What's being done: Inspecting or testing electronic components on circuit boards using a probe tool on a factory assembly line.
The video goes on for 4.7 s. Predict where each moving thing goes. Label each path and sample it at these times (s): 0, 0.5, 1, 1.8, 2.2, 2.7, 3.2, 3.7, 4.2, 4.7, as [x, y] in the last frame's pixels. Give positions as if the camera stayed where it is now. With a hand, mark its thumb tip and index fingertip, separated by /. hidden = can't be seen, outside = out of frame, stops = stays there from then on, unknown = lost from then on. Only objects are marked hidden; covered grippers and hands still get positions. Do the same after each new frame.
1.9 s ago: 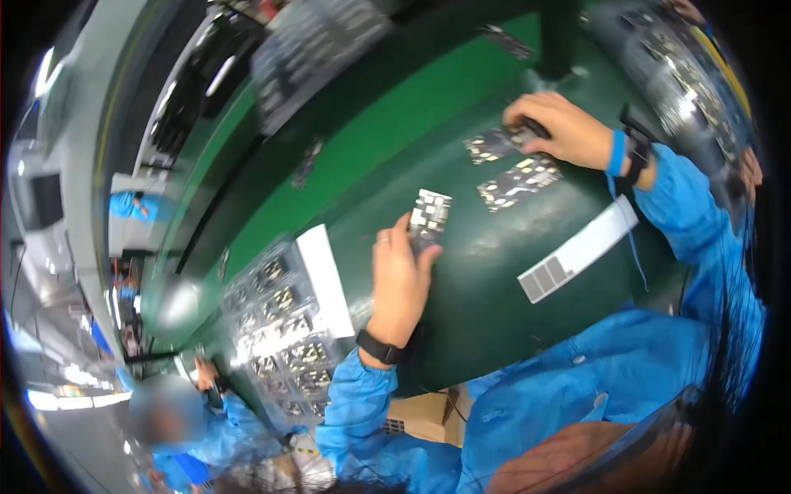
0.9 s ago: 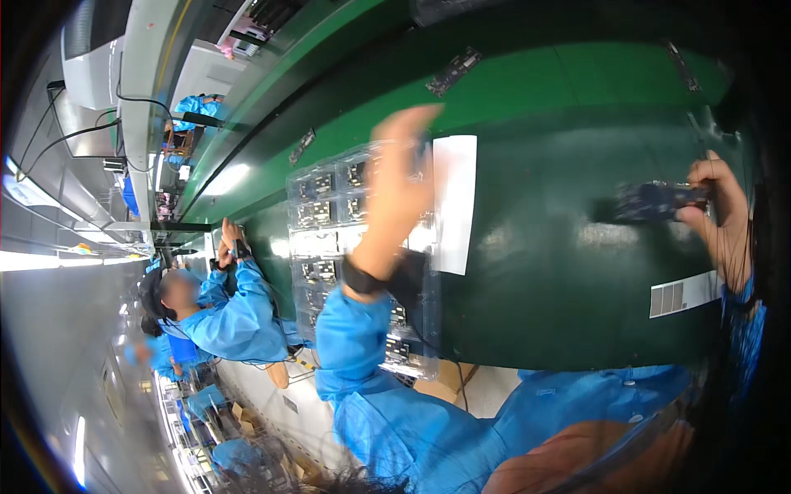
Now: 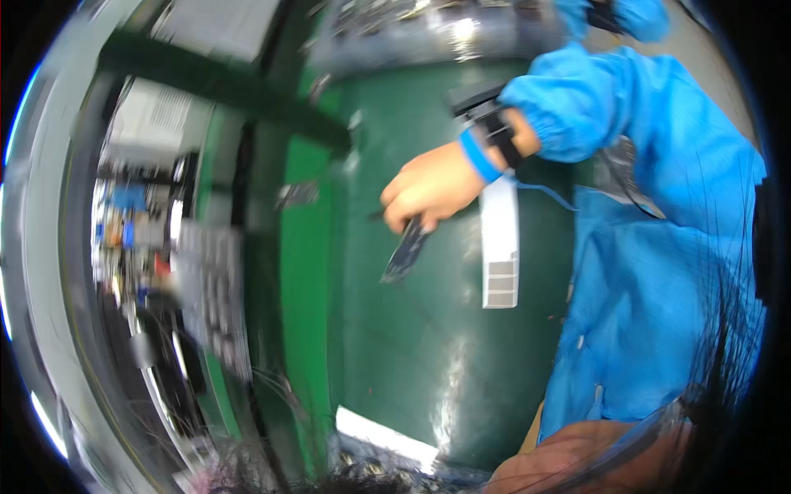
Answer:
black tweezers: [377, 215] hidden hidden [410, 281] [289, 157] [321, 199] [313, 176] [330, 190] [333, 193] [380, 214]
white strip of grey stickers: [499, 242] [499, 242] [499, 242] [449, 283] [438, 272] [425, 233] [460, 231] [423, 247] [423, 247] [418, 275]
dark circuit board: [405, 251] [616, 117] hidden hidden hidden hidden hidden hidden hidden hidden
dark circuit board: [298, 194] [298, 194] [298, 194] [344, 234] [352, 251] [352, 251] [352, 251] [357, 255] [347, 275] [376, 268]
left hand: [298, 443]/[288, 437] [299, 285]/[290, 274] [283, 258]/[258, 237] [349, 249]/[336, 241] [499, 284]/[455, 254] [501, 228]/[441, 206] [502, 254]/[465, 234] [428, 267]/[381, 251] [372, 284]/[352, 271] [475, 271]/[429, 249]
right hand: [433, 234]/[407, 228] [631, 135]/[630, 124] [620, 143]/[615, 130] [467, 291]/[424, 296] [341, 197]/[310, 186] [329, 219]/[329, 224] [320, 199]/[309, 194] [336, 208]/[331, 210] [338, 209]/[335, 212] [398, 237]/[387, 233]

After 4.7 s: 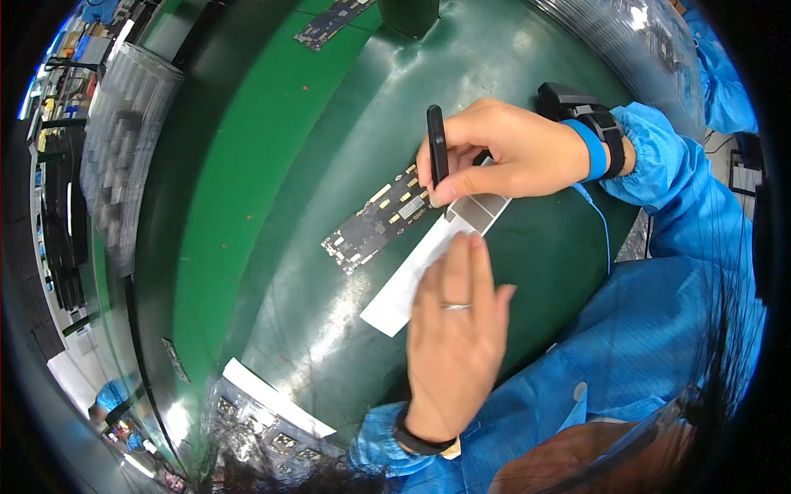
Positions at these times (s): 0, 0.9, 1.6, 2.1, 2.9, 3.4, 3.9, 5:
black tweezers: [438, 154] [449, 155] [418, 118] [414, 116] [449, 160] [435, 130] [433, 128] [446, 138]
white strip of grey stickers: [430, 256] [434, 259] [466, 235] [466, 235] [439, 256] [445, 255] [470, 228] [429, 251]
left hand: [499, 290]/[470, 238] [518, 286]/[467, 238] [499, 261]/[441, 204] [498, 262]/[438, 207] [542, 296]/[483, 243] [534, 292]/[489, 241] [514, 271]/[460, 220] [534, 279]/[476, 226]
right hand: [446, 203]/[429, 185] [453, 201]/[444, 184] [411, 157]/[416, 155] [413, 160]/[415, 153] [458, 204]/[445, 187] [433, 177]/[429, 165] [432, 174]/[429, 162] [444, 182]/[441, 172]

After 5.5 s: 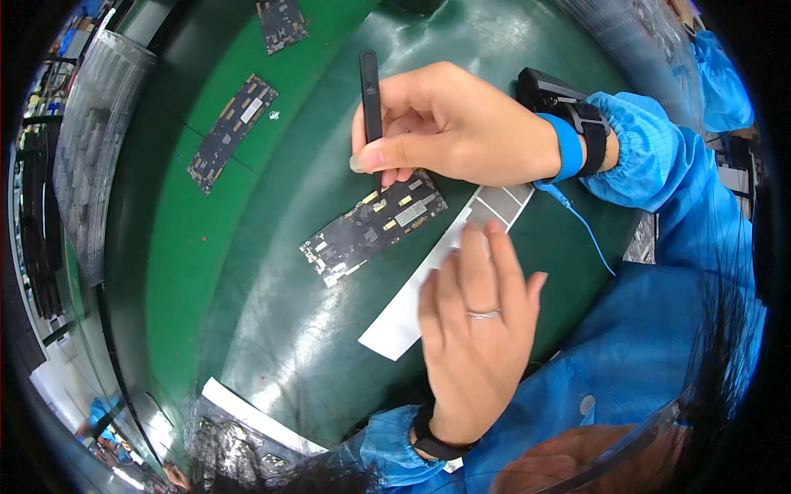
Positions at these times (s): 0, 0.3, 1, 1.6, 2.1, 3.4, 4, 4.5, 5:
black tweezers: [372, 120] [378, 116] [365, 122] [384, 48] [463, 157] [390, 66] [383, 70] [431, 53] [460, 159]
white strip of grey stickers: [434, 264] [458, 261] [458, 261] [458, 261] [458, 261] [458, 261] [458, 261] [458, 261] [434, 272]
dark circuit board: [373, 227] [377, 223] [367, 224] [139, 273] [130, 307] stops
dark circuit board: [231, 131] [231, 131] [231, 131] [231, 131] [367, 183] [377, 195] [371, 195] [366, 194] [382, 206]
left hand: [534, 285]/[492, 232] [489, 267]/[420, 222] [484, 264]/[410, 221] [158, 259]/[129, 249] [351, 218]/[318, 186] [496, 228]/[440, 173] unknown
right hand: [362, 167]/[368, 162] [369, 167]/[377, 161] [365, 172]/[373, 166] [364, 72]/[354, 73] [474, 210]/[458, 192] [389, 110]/[390, 114] [384, 113]/[383, 119] [426, 120]/[415, 113] [466, 210]/[460, 189]

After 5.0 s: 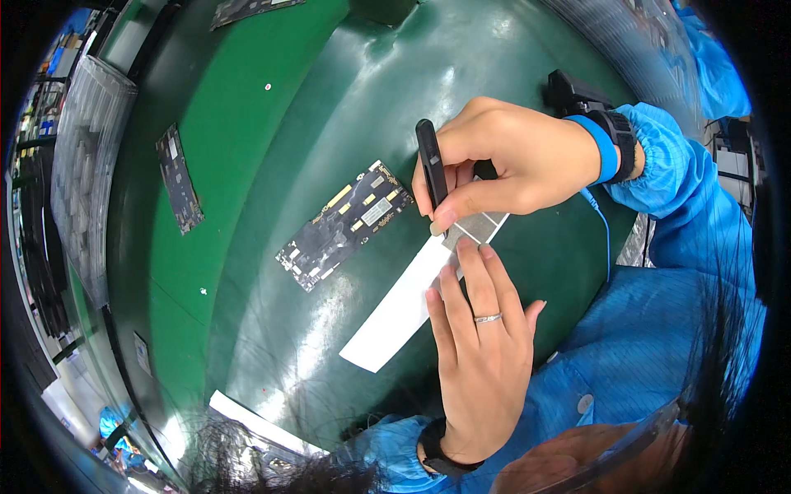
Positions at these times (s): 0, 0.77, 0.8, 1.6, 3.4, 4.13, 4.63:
black tweezers: [434, 175] [395, 111] [393, 112] [408, 90] outside hidden hidden
white strip of grey stickers: [417, 289] [435, 281] [458, 249] stops
dark circuit board: [345, 225] [345, 225] [345, 225] [351, 225] [344, 188] [188, 232] [188, 232]
dark circuit board: [178, 179] [178, 179] [178, 179] [178, 179] [178, 179] [168, 182] [145, 225]
dark circuit board: [253, 9] [253, 9] [253, 9] [253, 9] [253, 9] [257, 31] [396, 140]
left hand: [529, 308]/[480, 255] [525, 290]/[488, 239] [524, 287]/[483, 235] [507, 268]/[434, 217] [450, 223]/[378, 165] [207, 172]/[171, 190] [160, 218]/[140, 223]
right hand: [442, 230]/[437, 206] [391, 157]/[391, 152] [388, 159]/[391, 153] [400, 153]/[381, 135] [380, 11]/[371, 25] [277, 31]/outside [419, 112]/[405, 69]

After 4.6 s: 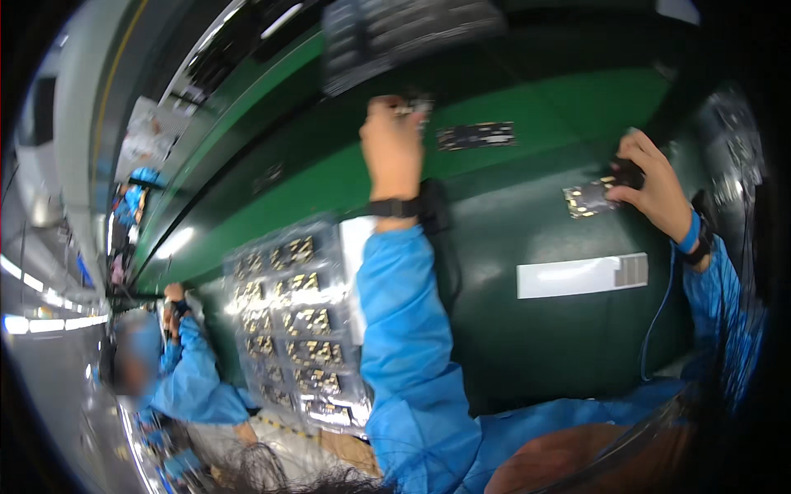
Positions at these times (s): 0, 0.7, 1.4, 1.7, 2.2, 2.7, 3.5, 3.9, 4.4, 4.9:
black tweezers: hidden [638, 239] [634, 243] [646, 187] [626, 167] [613, 172] [640, 225] [638, 249] [639, 190] [622, 181]
white strip of grey stickers: [582, 275] [568, 286] [564, 287] [577, 282] [613, 286] [613, 286] [579, 297] [564, 314] [577, 296] [614, 281]
dark circuit board: [414, 111] [489, 191] stops
dark circuit board: [598, 195] [596, 197] [596, 197] [596, 197] [585, 220] [582, 222] [591, 218] stops
left hand: [421, 119]/[400, 108] [610, 354]/[617, 296] [612, 355]/[616, 296] [623, 335]/[623, 278] [621, 297]/[608, 235] [622, 298]/[604, 234] [631, 355]/[624, 292] [619, 374]/[617, 311] [626, 351]/[623, 290] [621, 297]/[609, 239]
right hand: [614, 191]/[620, 164] [629, 264]/[625, 250] [624, 268]/[623, 255] [634, 207]/[628, 202] [614, 189]/[613, 188] [602, 196]/[605, 196] [633, 245]/[629, 237] [629, 267]/[626, 259] [627, 212]/[624, 210] [612, 203]/[609, 198]

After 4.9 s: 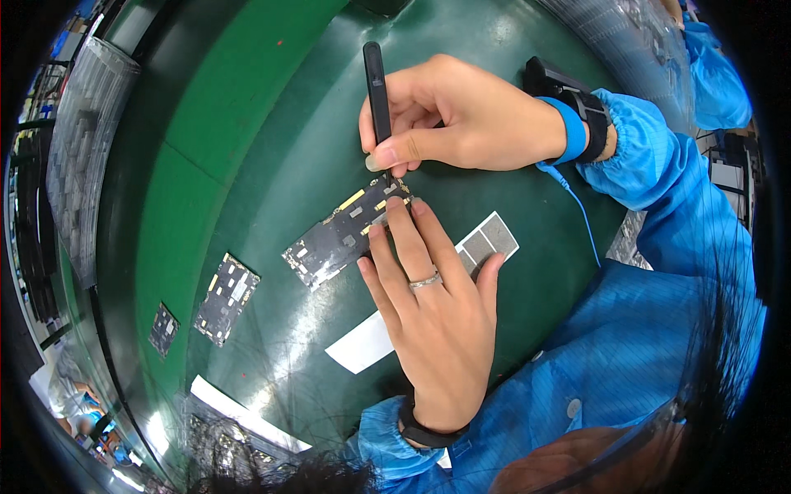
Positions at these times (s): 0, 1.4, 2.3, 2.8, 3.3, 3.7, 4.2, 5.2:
black tweezers: [379, 107] [427, 139] [392, 98] [440, 84] [446, 206] [444, 210] [324, 99] [343, 86]
white strip of grey stickers: [463, 257] [422, 302] [421, 295] [421, 295] [421, 295] [407, 303] [464, 256] [464, 256]
dark circuit board: [226, 299] [226, 299] [226, 299] [226, 299] [226, 299] [226, 299] [328, 219] [329, 213]
dark circuit board: [347, 231] [347, 231] [338, 234] [178, 201] stops
left hand: [489, 255]/[417, 208] [536, 317]/[485, 273] [462, 270]/[401, 219] [213, 253]/[154, 228] [448, 312]/[408, 260] [509, 318]/[469, 270] [462, 237]/[392, 185] [466, 225]/[395, 173]
right hand: [380, 168]/[374, 153] [426, 209]/[413, 190] [393, 159]/[379, 147] [419, 129]/[395, 117] [456, 250]/[448, 233] [456, 252]/[447, 233] [329, 140]/[340, 136] [351, 131]/[358, 135]

